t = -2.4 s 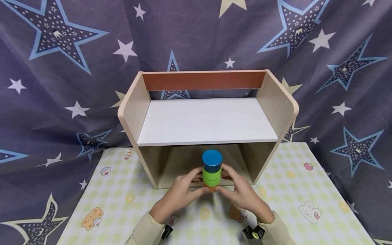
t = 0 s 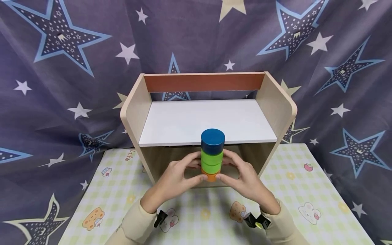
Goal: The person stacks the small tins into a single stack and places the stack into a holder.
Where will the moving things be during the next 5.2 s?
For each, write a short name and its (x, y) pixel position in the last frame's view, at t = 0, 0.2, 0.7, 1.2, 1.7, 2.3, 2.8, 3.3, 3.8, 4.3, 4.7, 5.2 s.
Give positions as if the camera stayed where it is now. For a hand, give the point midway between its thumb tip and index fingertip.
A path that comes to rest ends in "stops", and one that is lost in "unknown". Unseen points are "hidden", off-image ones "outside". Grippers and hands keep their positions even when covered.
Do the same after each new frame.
stack of blue, green and orange tins: (212, 158) (212, 155) (213, 151) (213, 145) (215, 136) (215, 128) (213, 123) (212, 119) (212, 117) (211, 114) (210, 112) (209, 108)
left hand: (201, 165) (201, 163) (201, 160) (201, 154) (202, 148) (202, 140) (202, 135) (201, 131) (200, 129) (199, 128) (197, 126) (196, 126)
right hand: (213, 163) (213, 161) (213, 158) (214, 153) (215, 147) (215, 138) (214, 134) (213, 130) (212, 129) (214, 127) stops

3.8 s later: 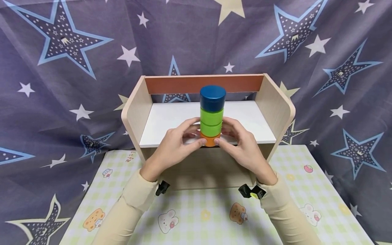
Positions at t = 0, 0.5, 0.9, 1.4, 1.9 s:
stack of blue, green and orange tins: (211, 118) (211, 115) (210, 113) (209, 109) (209, 105)

